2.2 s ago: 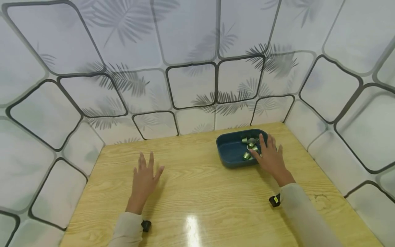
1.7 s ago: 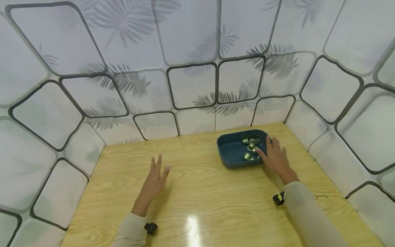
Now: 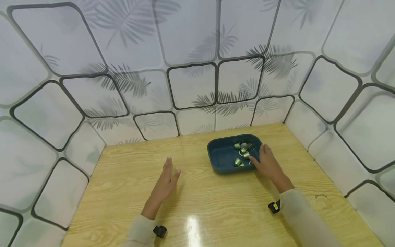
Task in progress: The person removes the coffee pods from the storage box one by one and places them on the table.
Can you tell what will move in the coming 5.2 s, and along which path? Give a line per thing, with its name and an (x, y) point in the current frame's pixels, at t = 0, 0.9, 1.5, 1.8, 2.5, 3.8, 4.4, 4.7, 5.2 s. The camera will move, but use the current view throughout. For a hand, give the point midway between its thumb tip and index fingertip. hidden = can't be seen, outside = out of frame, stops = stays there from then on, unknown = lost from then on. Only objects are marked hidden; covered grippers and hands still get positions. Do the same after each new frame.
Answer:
dark blue storage box: (235, 154) (227, 160) (221, 164) (217, 166) (212, 168) (202, 173) stops
right hand: (256, 151) (248, 157) (242, 161) (240, 163) (234, 167) (223, 171) (220, 172) (220, 168) (214, 174)

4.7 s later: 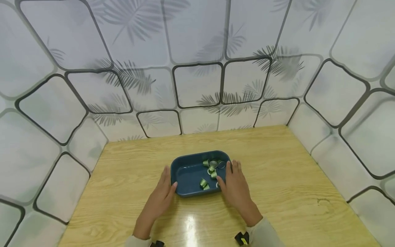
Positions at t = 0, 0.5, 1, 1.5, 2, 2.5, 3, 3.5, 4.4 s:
right hand: (223, 169) (216, 175) (213, 178) (212, 176) (211, 174) (211, 175) (212, 175) (215, 175) (210, 170)

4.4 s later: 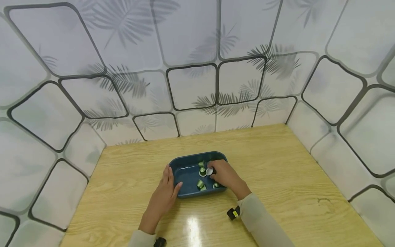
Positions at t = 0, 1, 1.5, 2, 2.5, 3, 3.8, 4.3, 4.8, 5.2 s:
green coffee pod with silver lid: (210, 172) (217, 161) (226, 156) (234, 155) (236, 158) (237, 160) stops
right hand: (208, 172) (216, 162) (223, 157) (231, 156) (234, 159) (236, 161) (236, 161) (239, 157) (231, 154) (221, 158)

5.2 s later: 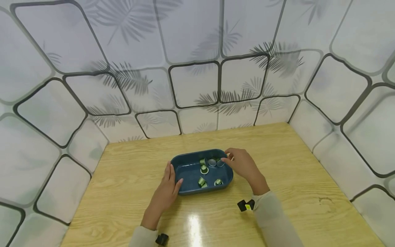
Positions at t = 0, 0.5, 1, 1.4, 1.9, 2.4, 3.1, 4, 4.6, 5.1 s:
green coffee pod with silver lid: (202, 182) (202, 182) (202, 182) (202, 182) (201, 180) (201, 178) (199, 177) (197, 176) (201, 173) (207, 171)
right hand: (222, 156) (209, 166) (204, 173) (201, 177) (200, 183) (198, 181) (198, 179) (196, 176) (200, 173) (205, 172)

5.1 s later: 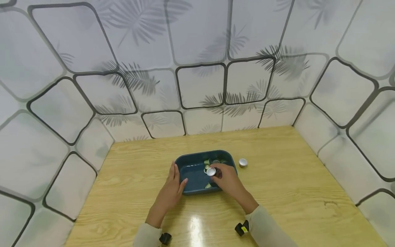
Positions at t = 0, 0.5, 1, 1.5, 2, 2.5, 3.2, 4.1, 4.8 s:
green coffee pod with silver lid: (212, 172) (219, 170) (227, 169) (233, 167) (240, 165) (248, 164) (254, 160) stops
right hand: (210, 172) (217, 170) (225, 170) (232, 168) (239, 166) (246, 165) (253, 160) stops

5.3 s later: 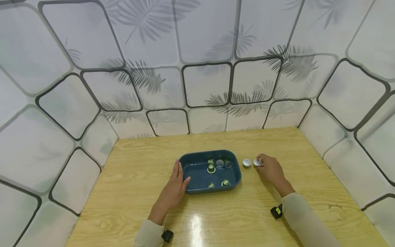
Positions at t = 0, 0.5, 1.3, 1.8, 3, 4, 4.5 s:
right hand: (256, 163) (261, 163) (253, 167) (233, 170) (224, 183) (224, 181) (222, 180)

